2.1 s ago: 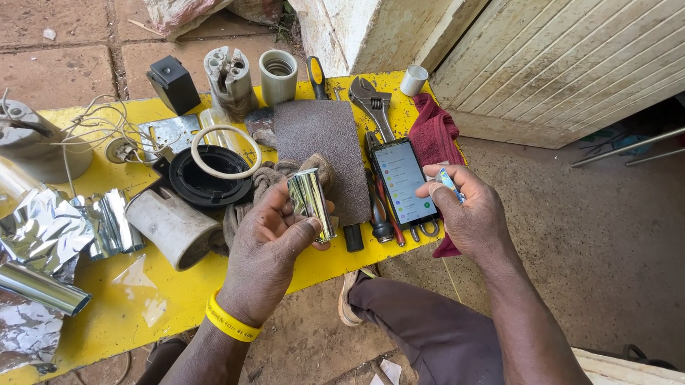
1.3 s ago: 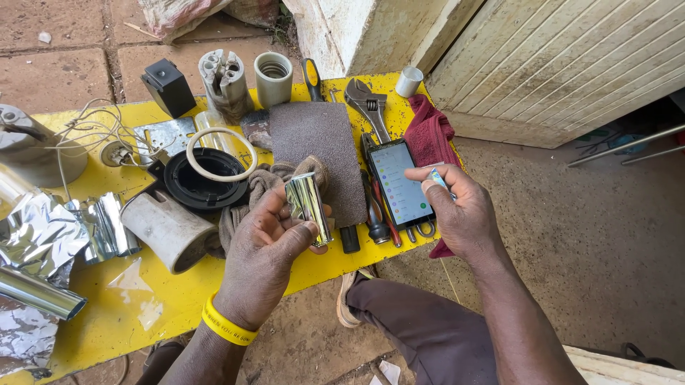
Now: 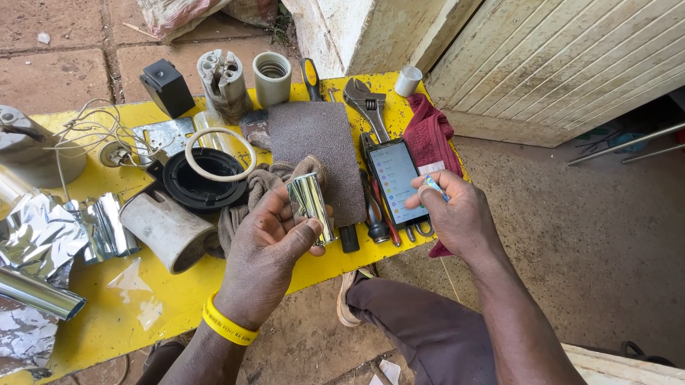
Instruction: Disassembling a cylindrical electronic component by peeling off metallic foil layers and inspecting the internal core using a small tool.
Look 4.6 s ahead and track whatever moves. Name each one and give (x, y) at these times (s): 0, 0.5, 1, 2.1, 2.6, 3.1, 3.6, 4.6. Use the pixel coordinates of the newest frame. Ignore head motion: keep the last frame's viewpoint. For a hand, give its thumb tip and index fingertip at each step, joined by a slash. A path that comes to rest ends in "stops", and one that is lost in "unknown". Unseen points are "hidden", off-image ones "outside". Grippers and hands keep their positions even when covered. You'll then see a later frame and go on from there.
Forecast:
shiny foil-wound cylindrical core: (310, 207) (311, 206) (314, 210) (306, 201) (285, 200) (294, 200) (291, 206) (291, 205)
small blue-wrapped blade: (436, 189) (449, 180) (433, 186) (442, 177) (332, 208) (329, 203) stops
left hand: (318, 221)/(310, 166) (318, 222)/(310, 165) (322, 222)/(317, 172) (326, 230)/(311, 166) (311, 227)/(306, 170) (271, 209)/(282, 190) (276, 203)/(276, 198) (272, 210)/(276, 215)
right hand: (426, 191)/(409, 202) (435, 177)/(418, 181) (422, 187)/(409, 177) (429, 176)/(411, 175) (285, 221)/(296, 188) (291, 212)/(298, 194) (289, 214)/(291, 195) (301, 206)/(297, 178)

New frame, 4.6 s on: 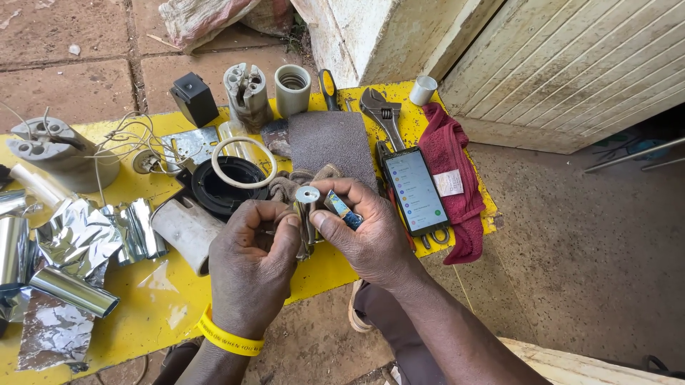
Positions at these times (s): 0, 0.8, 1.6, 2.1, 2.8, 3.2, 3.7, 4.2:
shiny foil-wound cylindrical core: (307, 213) (304, 213) (334, 199) (336, 202) (294, 216) (306, 224) (312, 227) (280, 228)
small blue-wrapped blade: (344, 210) (340, 209) (350, 188) (357, 192) (332, 212) (334, 212) (332, 212) (329, 218)
curled piece of metallic foil: hidden (282, 229) (273, 231) (136, 196) (133, 263) stops
left hand: (289, 218)/(292, 222) (273, 213)/(273, 214) (256, 202)/(262, 209) (149, 193)/(123, 172) (255, 207)/(260, 183) (286, 209)/(293, 196) (297, 211)/(308, 191) (265, 203)/(292, 188)
right hand: (317, 215)/(313, 187) (311, 216)/(312, 194) (337, 198)/(326, 183) (338, 199)/(328, 179) (295, 225)/(312, 193) (306, 214)/(304, 200) (320, 214)/(306, 209) (325, 212)/(315, 211)

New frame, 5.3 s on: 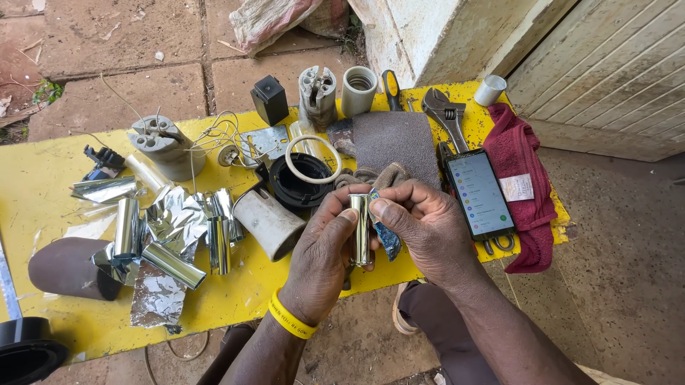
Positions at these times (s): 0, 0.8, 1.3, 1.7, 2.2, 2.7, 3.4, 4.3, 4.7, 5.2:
shiny foil-wound cylindrical core: (360, 229) (351, 223) (345, 219) (341, 218) (338, 216) (331, 209) (351, 216) (358, 215) (359, 223) (362, 217)
small blue-wrapped blade: (385, 228) (382, 234) (370, 237) (356, 232) (353, 239) (377, 285) (388, 221) (386, 224) (389, 223) (394, 221)
left hand: (351, 216)/(372, 188) (347, 209)/(358, 180) (338, 202)/(350, 176) (334, 199)/(342, 172) (329, 200)/(335, 172) (324, 197)/(322, 164) (340, 206)/(345, 171) (339, 203)/(343, 206) (340, 210)/(345, 214) (347, 212)/(346, 208)
right hand: (379, 202)/(377, 198) (370, 219)/(363, 215) (362, 232)/(357, 228) (359, 236)/(353, 231) (354, 240)/(350, 236) (350, 259)/(347, 262) (356, 226)/(363, 198) (355, 226)/(359, 205) (372, 222)/(363, 201) (364, 220)/(362, 196)

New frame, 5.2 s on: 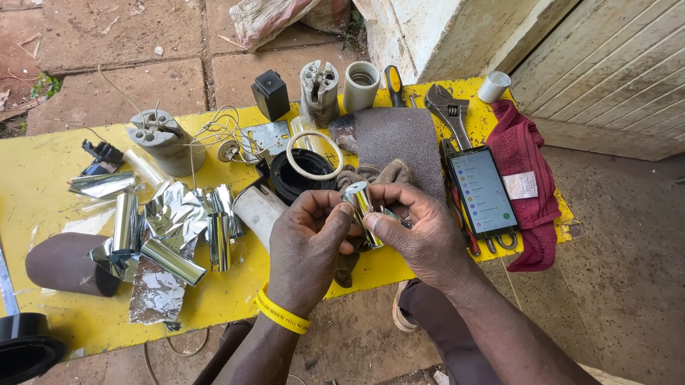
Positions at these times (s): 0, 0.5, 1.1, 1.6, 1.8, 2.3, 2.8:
shiny foil-wound cylindrical core: (364, 214) (365, 216) (369, 216) (370, 206) (370, 206) (363, 209) (375, 203)
small blue-wrapped blade: (396, 218) (401, 229) (406, 242) (408, 239) stops
left hand: (348, 209)/(347, 205) (349, 211)/(351, 212) (344, 206)/(346, 208) (361, 212)/(361, 221) (354, 209)/(352, 216) (357, 214)/(354, 217) (351, 208)/(343, 209)
right hand: (366, 218)/(364, 193) (369, 216)/(360, 202) (378, 216)/(365, 200) (374, 204)/(365, 189) (383, 204)/(370, 188) (369, 211)/(363, 196) (390, 200)/(372, 189)

